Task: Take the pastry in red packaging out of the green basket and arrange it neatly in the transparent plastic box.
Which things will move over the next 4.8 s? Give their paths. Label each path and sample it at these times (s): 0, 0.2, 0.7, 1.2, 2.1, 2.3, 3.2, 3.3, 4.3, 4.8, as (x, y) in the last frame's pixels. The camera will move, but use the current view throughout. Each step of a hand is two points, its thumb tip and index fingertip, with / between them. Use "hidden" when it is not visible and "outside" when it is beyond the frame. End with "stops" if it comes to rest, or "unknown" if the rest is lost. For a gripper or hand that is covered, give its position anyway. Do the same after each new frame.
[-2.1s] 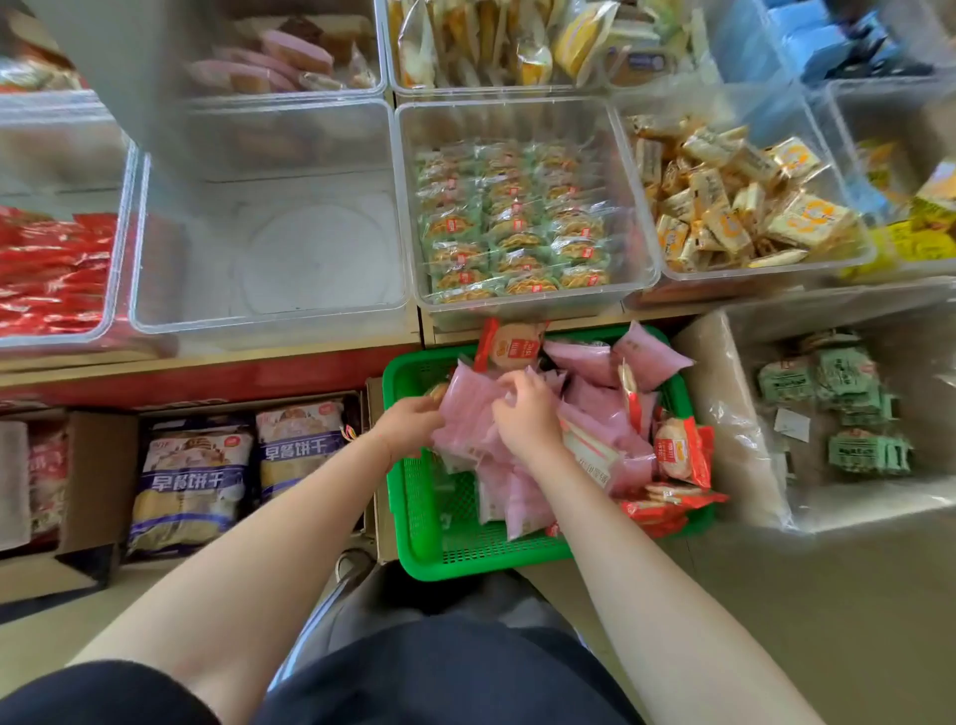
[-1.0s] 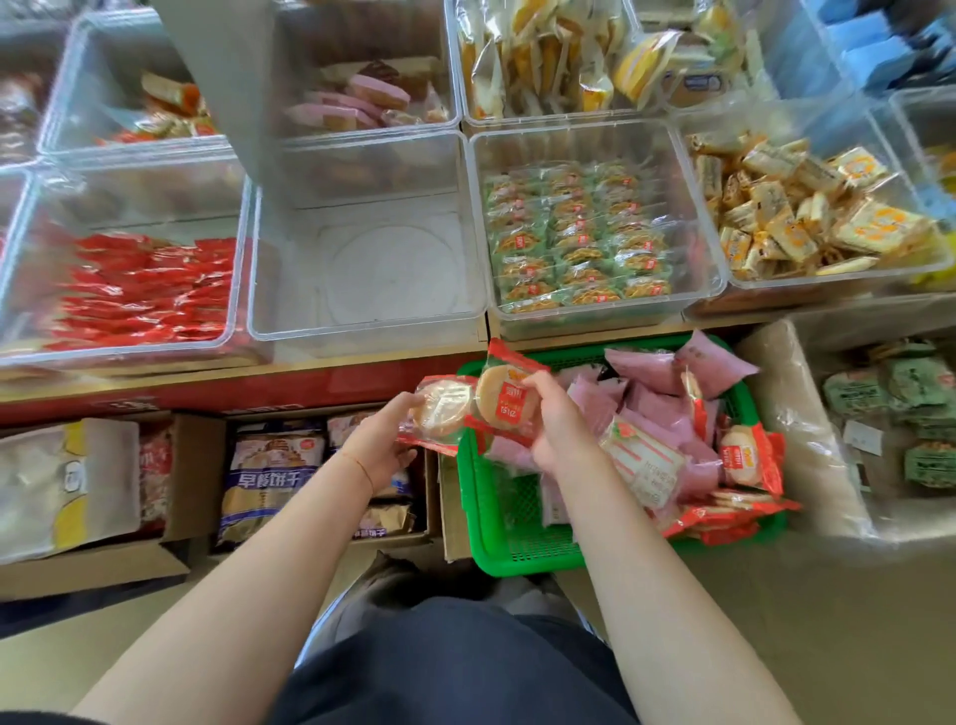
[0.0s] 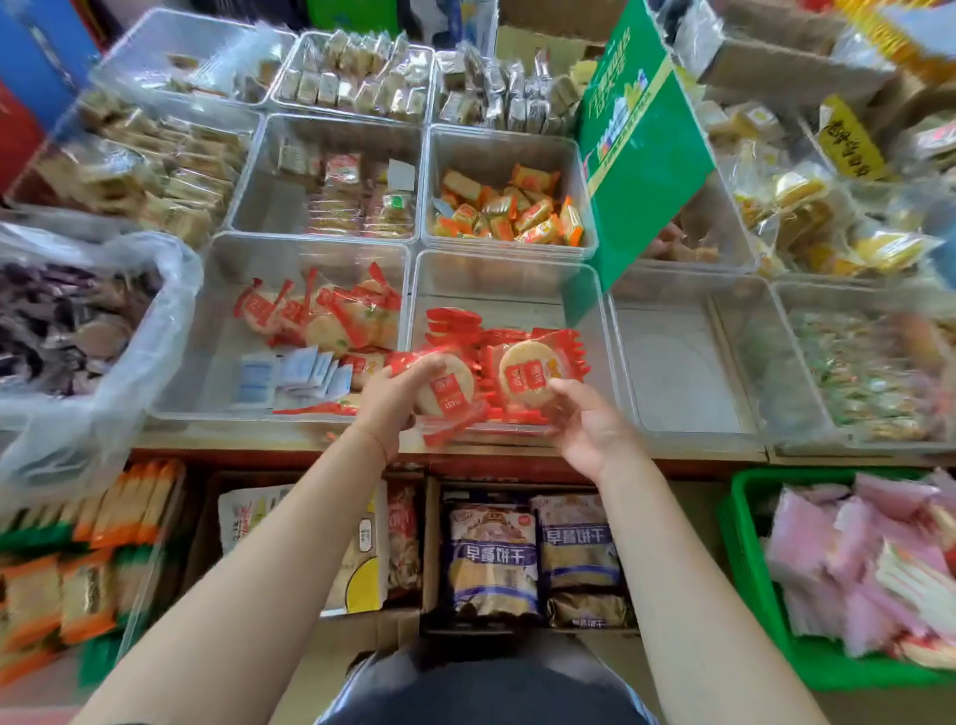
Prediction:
round pastry in red wrapper: (444, 387) (437, 303) (463, 309) (462, 309) (476, 290) (518, 291) (502, 317) (502, 314) hidden hidden
round pastry in red wrapper: (530, 372) (532, 339) (528, 303) (498, 322) hidden hidden hidden hidden hidden hidden
left hand: (442, 363)/(436, 374) (443, 313)/(429, 316) (437, 320)/(436, 316) (435, 321)/(439, 312) (445, 329)/(434, 286) (450, 331)/(433, 283) (449, 333)/(432, 289) (450, 332)/(431, 290) (685, 514)/(678, 517) (796, 568)/(758, 533)
right hand: (545, 385)/(545, 377) (541, 356)/(548, 347) (540, 305)/(534, 297) (514, 328)/(497, 310) (493, 293)/(491, 285) (534, 301)/(533, 288) (508, 323)/(499, 305) (508, 320)/(501, 298) (720, 499)/(704, 502) (822, 561)/(793, 523)

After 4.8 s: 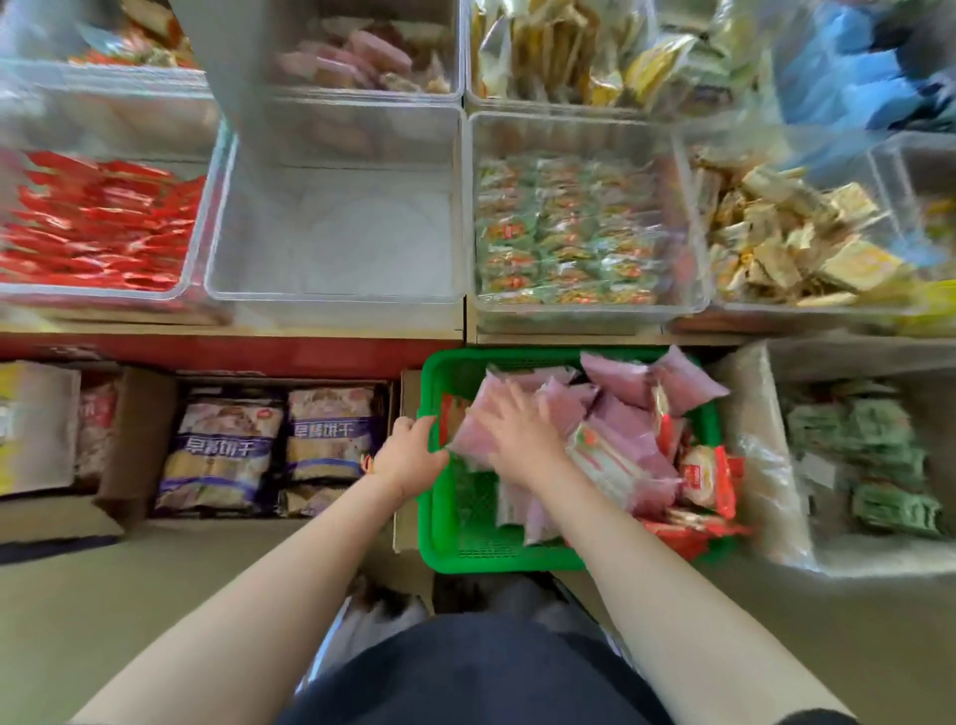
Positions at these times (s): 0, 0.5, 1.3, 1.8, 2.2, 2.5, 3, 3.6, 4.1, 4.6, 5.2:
round pastry in red wrapper: (451, 419) (451, 419) (446, 439) (496, 392) (602, 436) (639, 444) (592, 445) (259, 436) (88, 366) (121, 319) (25, 285)
round pastry in red wrapper: (662, 419) (662, 419) (662, 419) (662, 419) (662, 419) (664, 402) (674, 420) (330, 405) (133, 323) (180, 319) (113, 282)
left hand: (442, 451)/(430, 417) (429, 446)/(424, 412) (426, 448)/(427, 405) (426, 374)/(457, 383) (602, 446)/(592, 445) (634, 441)/(624, 444) (591, 455)/(579, 433) (247, 399)/(274, 408) (62, 346)/(93, 345) (97, 287)/(128, 311) (34, 285)/(60, 307)
right hand: (485, 445)/(473, 406) (454, 442)/(463, 395) (458, 415)/(449, 416) (516, 381)/(512, 372) (635, 423)/(626, 414) (663, 438)/(645, 408) (696, 414)/(684, 403) (350, 388)/(338, 398) (116, 344)/(133, 329) (152, 308)/(186, 302) (81, 264)/(117, 266)

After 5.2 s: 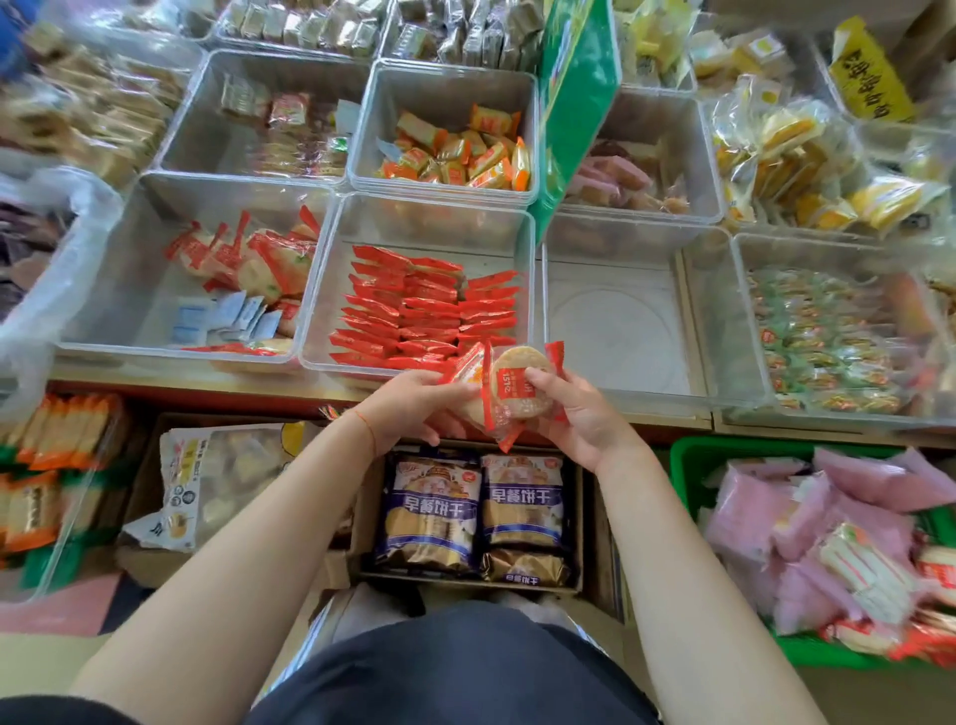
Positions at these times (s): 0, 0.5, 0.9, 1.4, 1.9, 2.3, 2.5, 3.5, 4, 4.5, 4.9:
round pastry in red wrapper: (472, 386) (354, 244) (387, 246) (389, 244) (376, 248) (472, 218) (475, 248) (476, 256) hidden hidden hidden
round pastry in red wrapper: (521, 383) (462, 296) (477, 257) (472, 282) hidden hidden hidden hidden hidden hidden hidden
left hand: (478, 386)/(475, 401) (341, 264)/(330, 258) (349, 267)/(360, 247) (354, 265)/(363, 243) (358, 263)/(366, 245) (375, 279)/(369, 229) (375, 278)/(368, 230) (374, 273)/(368, 237) (435, 318)/(434, 324) (667, 543)/(652, 543) (727, 564)/(724, 568)
right hand: (524, 372)/(515, 367) (465, 291)/(468, 287) (498, 250)/(484, 247) (475, 279)/(477, 279) (381, 252)/(377, 237) (473, 225)/(475, 204) (497, 236)/(486, 231) (451, 278)/(455, 253) (476, 350)/(469, 361) (705, 534)/(690, 541) (798, 575)/(781, 580)

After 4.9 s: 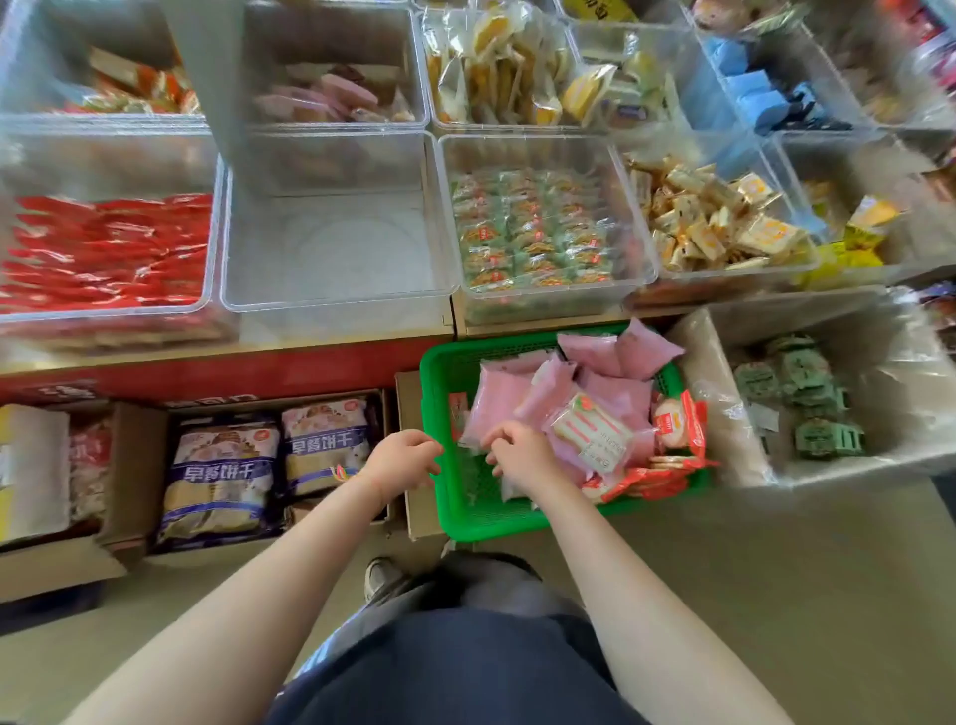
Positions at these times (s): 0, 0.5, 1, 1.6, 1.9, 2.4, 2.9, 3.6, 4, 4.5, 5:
round pastry in red wrapper: (605, 487) (605, 487) (602, 486) (622, 428) (620, 424) (582, 401) (388, 382) (190, 365) (122, 295) outside outside
round pastry in red wrapper: (680, 423) (680, 423) (680, 423) (676, 408) (666, 405) (652, 360) (490, 369) (238, 355) (198, 310) (83, 165) (76, 182)
left hand: (433, 447)/(440, 453) (545, 439)/(551, 446) (607, 441)/(611, 442) (647, 433)/(627, 430) (636, 424)/(629, 419) (590, 408)/(589, 394) (338, 329)/(434, 351) (163, 314)/(204, 332) (107, 297)/(109, 287) outside outside
right hand: (500, 443)/(484, 451) (592, 467)/(587, 456) (630, 467)/(618, 463) (678, 420)/(699, 388) (676, 406)/(678, 400) (679, 342)/(654, 350) (506, 345)/(476, 350) (202, 337)/(215, 329) (176, 277)/(197, 285) (85, 177)/(96, 170) (87, 177)/(79, 175)

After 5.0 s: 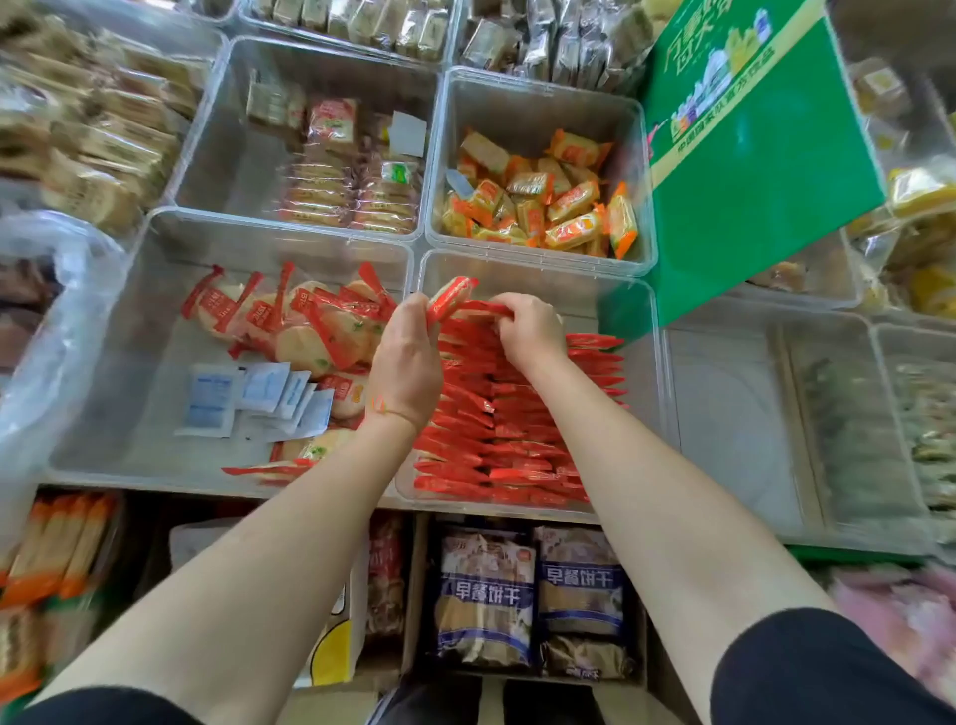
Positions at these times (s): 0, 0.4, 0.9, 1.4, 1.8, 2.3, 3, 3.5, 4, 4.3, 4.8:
round pastry in red wrapper: (450, 299) (456, 303) (486, 280) (443, 297) (448, 306) (461, 304) (461, 304) hidden hidden hidden hidden
left hand: (428, 316)/(427, 318) (428, 319)/(436, 325) (439, 352)/(419, 296) (443, 352)/(417, 289) (443, 353)/(417, 291) (433, 343)/(418, 290) (724, 564)/(725, 565) outside outside outside outside
right hand: (505, 312)/(486, 301) (482, 316)/(471, 261) (511, 280)/(501, 270) (472, 299)/(467, 302) (463, 326)/(460, 316) (453, 357)/(463, 317) (762, 580)/(738, 576) outside outside outside outside

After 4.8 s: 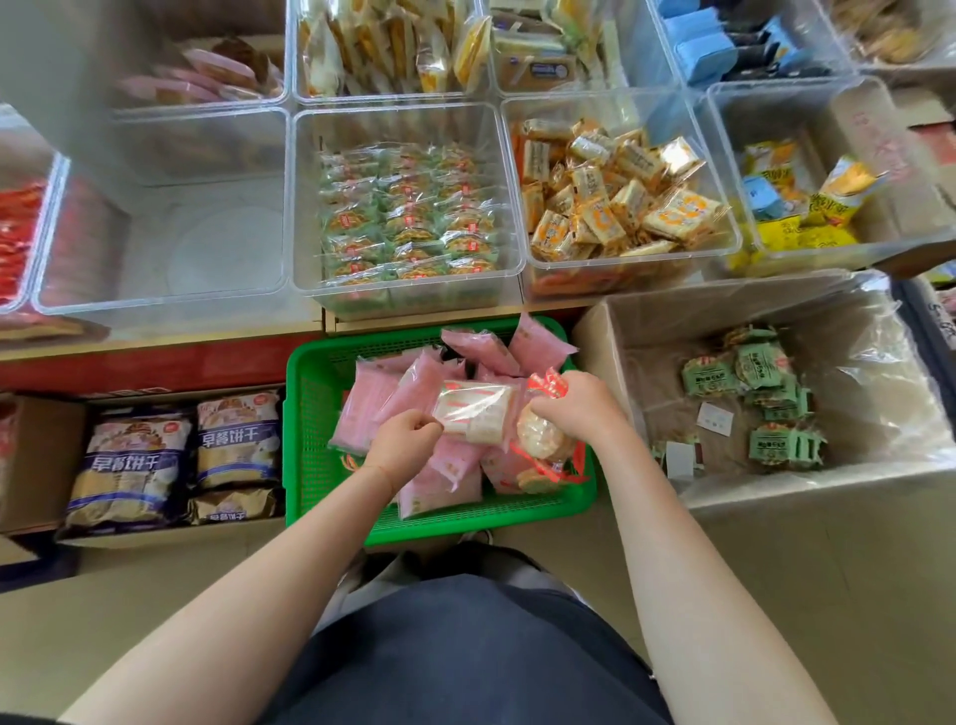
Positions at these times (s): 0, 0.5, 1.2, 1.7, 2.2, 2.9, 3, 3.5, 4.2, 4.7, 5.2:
round pastry in red wrapper: (544, 431) (428, 375) outside outside outside outside outside outside (11, 145) (25, 173) (39, 176)
round pastry in red wrapper: (547, 445) (420, 382) outside outside outside outside outside outside outside hidden hidden
left hand: (432, 427)/(442, 431) (453, 404)/(421, 336) outside outside outside outside outside outside outside stops
right hand: (534, 400)/(546, 406) (419, 341)/(409, 367) outside outside outside outside outside/(6, 175) outside outside outside outside/(5, 167)

